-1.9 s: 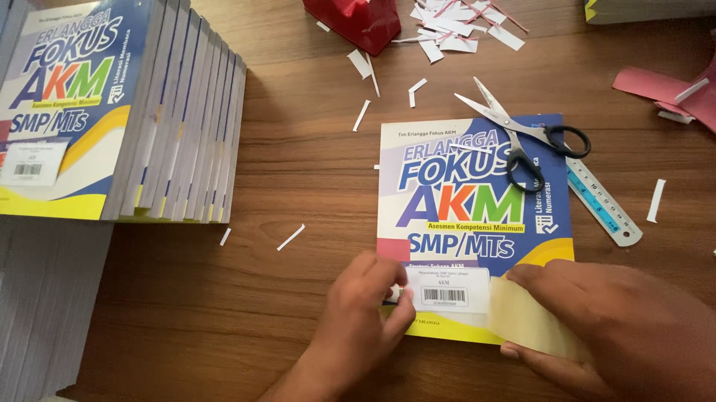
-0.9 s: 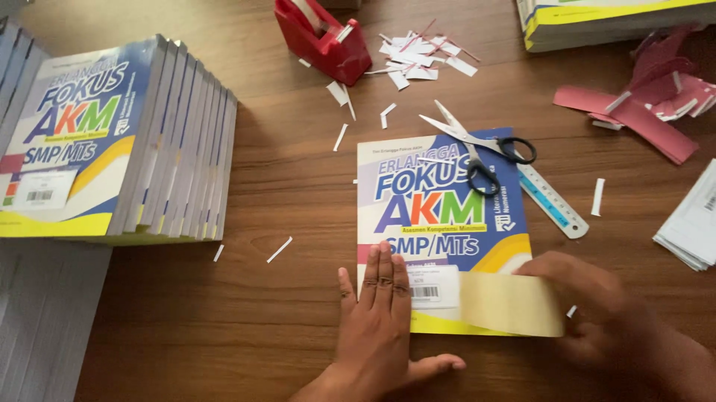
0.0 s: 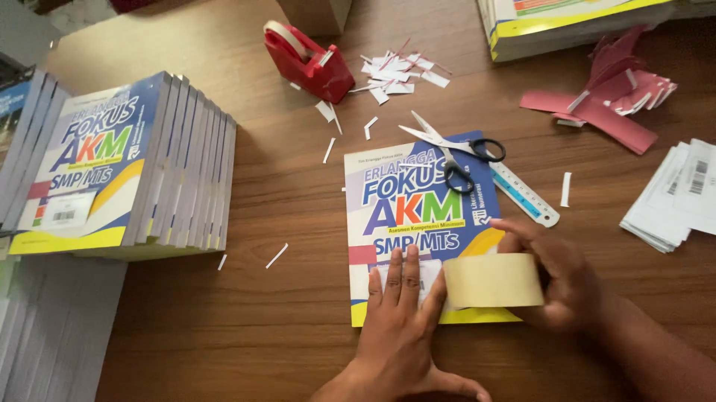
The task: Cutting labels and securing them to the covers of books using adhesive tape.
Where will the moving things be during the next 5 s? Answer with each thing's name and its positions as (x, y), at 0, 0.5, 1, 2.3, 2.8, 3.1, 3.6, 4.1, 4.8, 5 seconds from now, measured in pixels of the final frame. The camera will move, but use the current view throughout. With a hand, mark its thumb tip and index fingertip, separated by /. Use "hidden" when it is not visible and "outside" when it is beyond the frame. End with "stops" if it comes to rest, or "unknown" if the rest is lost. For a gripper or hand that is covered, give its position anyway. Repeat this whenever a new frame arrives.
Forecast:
roll of clear packing tape: (494, 280) (496, 277) (506, 277) (463, 294) (480, 269) (478, 264) (467, 266) (472, 266) stops
black-handled scissors: (452, 150) (452, 150) (452, 150) (603, 391) (605, 316) (560, 343) (506, 376) (485, 364) (483, 356) (485, 355)
left hand: (483, 401)/(444, 266) (494, 388)/(432, 263) (447, 302)/(441, 251) (437, 269)/(459, 265) (440, 268)/(467, 254) (441, 261)/(454, 252) (432, 264)/(444, 260) (439, 263)/(451, 260) stops
right hand: (499, 292)/(490, 227) (515, 299)/(514, 268) (565, 293)/(515, 264) outside (542, 335)/(561, 303) unknown

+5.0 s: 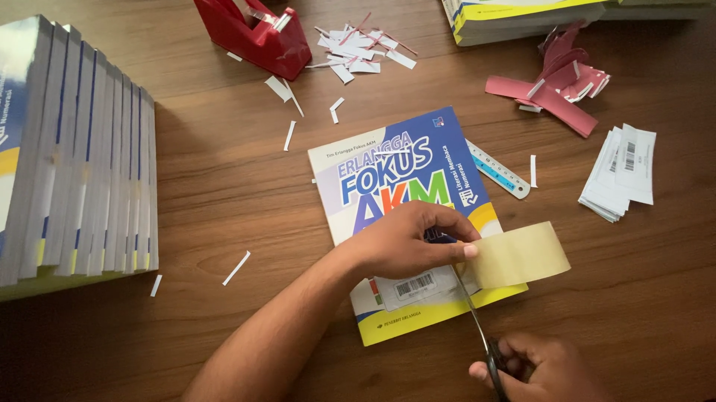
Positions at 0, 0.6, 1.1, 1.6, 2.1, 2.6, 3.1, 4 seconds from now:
roll of clear packing tape: (519, 255) (521, 253) (541, 224) (378, 217) (380, 208) stops
black-handled scissors: (484, 342) (487, 340) (515, 374) (514, 168) (500, 165) (483, 169) stops
left hand: (472, 254)/(472, 251) (473, 253)/(474, 249) (493, 245)/(502, 238) (359, 252)/(368, 239) (487, 328)/(424, 257) (518, 369)/(452, 252) (457, 337)/(453, 304) (445, 293)/(423, 282)
right hand: (478, 372)/(497, 381) (483, 366)/(503, 380) (543, 376)/(531, 372) (508, 222)/(510, 208) (488, 208)/(488, 181) stops

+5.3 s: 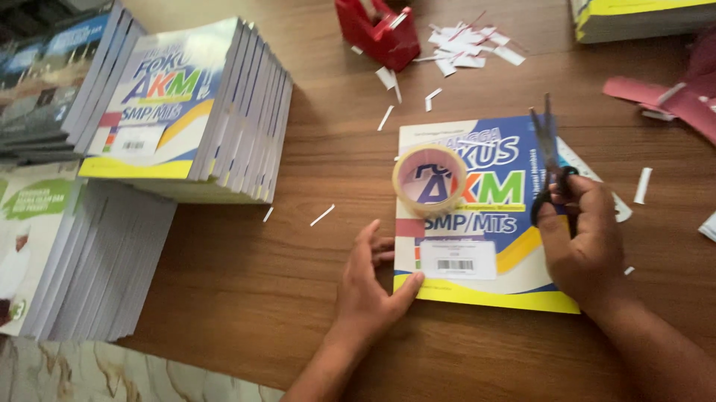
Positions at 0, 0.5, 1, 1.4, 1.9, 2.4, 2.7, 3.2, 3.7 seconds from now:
roll of clear packing tape: (430, 180) (430, 180) (430, 180) (430, 180) (430, 180) (443, 175) (561, 162) (632, 150) (643, 146)
black-handled scissors: (552, 170) (543, 168) (532, 171) (537, 165) (577, 148) (623, 181) (623, 181) (623, 181) hidden
left hand: (419, 277)/(377, 222) (419, 241)/(381, 206) (419, 262)/(398, 218) (407, 256)/(402, 223) (396, 226)/(383, 201) (462, 287)/(445, 265) (430, 249)/(411, 224) (424, 245)/(398, 202) (401, 258)/(376, 238)
right hand: (545, 211)/(559, 182) (548, 213)/(560, 182) (536, 210)/(558, 176) (544, 199)/(572, 173) (591, 179)/(619, 153) (452, 206)/(433, 189) (558, 193)/(539, 174) (620, 180)/(604, 158) (537, 224)/(569, 240)

